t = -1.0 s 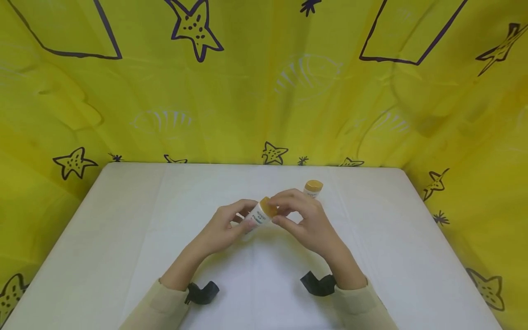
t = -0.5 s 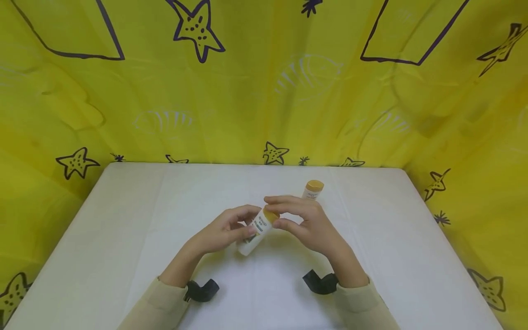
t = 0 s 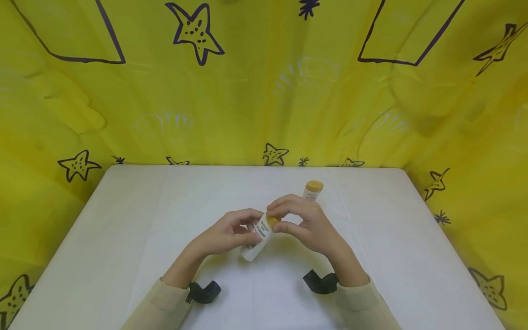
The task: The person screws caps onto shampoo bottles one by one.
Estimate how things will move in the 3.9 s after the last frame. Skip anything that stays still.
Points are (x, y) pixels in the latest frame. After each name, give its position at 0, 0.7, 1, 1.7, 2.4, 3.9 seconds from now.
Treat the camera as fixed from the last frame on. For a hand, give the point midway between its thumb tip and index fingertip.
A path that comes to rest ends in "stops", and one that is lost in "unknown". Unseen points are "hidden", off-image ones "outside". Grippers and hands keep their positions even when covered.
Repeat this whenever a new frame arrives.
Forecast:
white shampoo bottle with orange cap: (260, 237) (261, 229) (259, 226) (258, 222) (257, 221) (241, 194)
left hand: (268, 232) (270, 228) (270, 226) (267, 221) (266, 219) (242, 193)
right hand: (275, 225) (273, 221) (272, 217) (270, 215) (270, 212) (250, 195)

